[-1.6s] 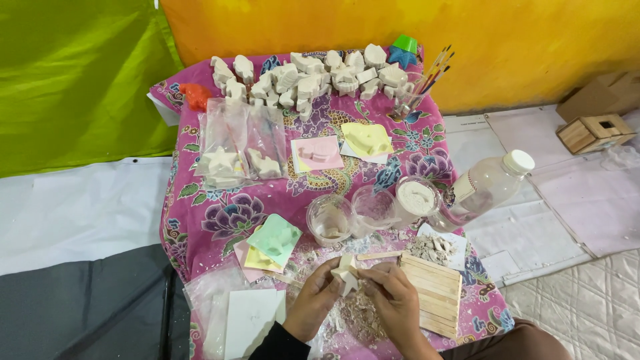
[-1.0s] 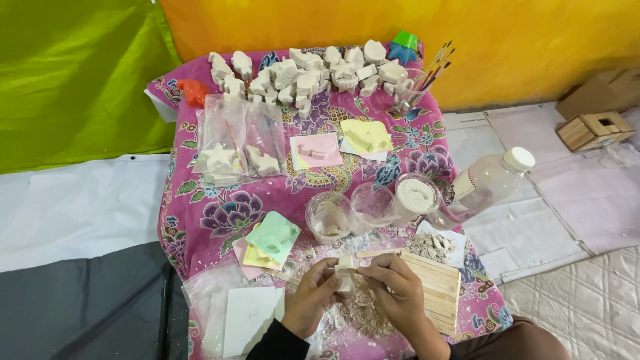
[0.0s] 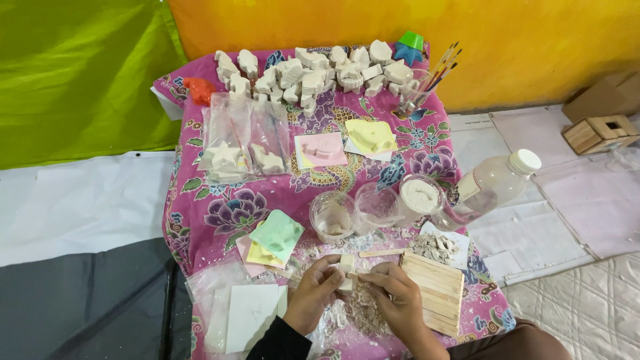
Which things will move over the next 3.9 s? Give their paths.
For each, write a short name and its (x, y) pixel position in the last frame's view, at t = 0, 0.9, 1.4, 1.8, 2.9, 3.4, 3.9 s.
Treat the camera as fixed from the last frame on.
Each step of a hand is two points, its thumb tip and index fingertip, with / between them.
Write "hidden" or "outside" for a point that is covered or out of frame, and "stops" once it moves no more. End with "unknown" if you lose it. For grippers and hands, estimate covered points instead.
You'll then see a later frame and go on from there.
white plaster star: (346, 271) (341, 262) (344, 263) (342, 260) (341, 264) (343, 267) (336, 260)
small wooden scraping stick: (353, 276) (351, 275) (356, 267) (351, 270) (347, 275) (362, 262) (356, 258)
left hand: (342, 273)/(344, 259) (336, 268)/(335, 249) (338, 270)/(337, 248) (335, 270)/(333, 247) (333, 270)/(335, 252) (330, 266)/(345, 261) (332, 266)/(334, 267)
right hand: (366, 285)/(360, 275) (365, 290)/(360, 277) (363, 285)/(361, 273) (360, 284)/(358, 270) (360, 283)/(356, 270) (368, 273)/(365, 261) (366, 269)/(364, 257)

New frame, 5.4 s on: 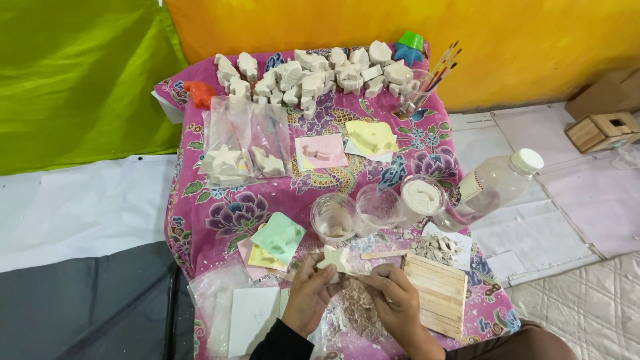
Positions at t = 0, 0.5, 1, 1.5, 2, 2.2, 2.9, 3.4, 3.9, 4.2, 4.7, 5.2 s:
white plaster star: (334, 261) (340, 266) (338, 265) (338, 265) (337, 263) (337, 265) (335, 263) (342, 267) (343, 266) (343, 267) (342, 273) (340, 272)
small wooden scraping stick: (352, 275) (353, 271) (352, 268) (347, 271) (350, 277) (350, 277) (347, 266) (356, 258) (347, 272) (348, 271) (355, 264) (344, 276)
left hand: (333, 266)/(329, 251) (338, 270)/(339, 254) (339, 270)/(336, 257) (337, 270)/(335, 257) (335, 269)/(332, 259) (336, 270)/(334, 259) (341, 273)/(330, 252) (355, 282)/(334, 249) (355, 283)/(337, 249) (355, 282)/(339, 249) (350, 282)/(340, 264) (342, 282)/(336, 263)
right hand: (364, 283)/(360, 275) (358, 278)/(357, 268) (360, 278)/(358, 268) (356, 280)/(353, 270) (360, 289)/(358, 279) (357, 287)/(355, 277) (360, 275)/(357, 265) (366, 272)/(362, 261) (359, 281)/(355, 270) (361, 281)/(357, 270) (365, 276)/(363, 264) (356, 291)/(350, 277)

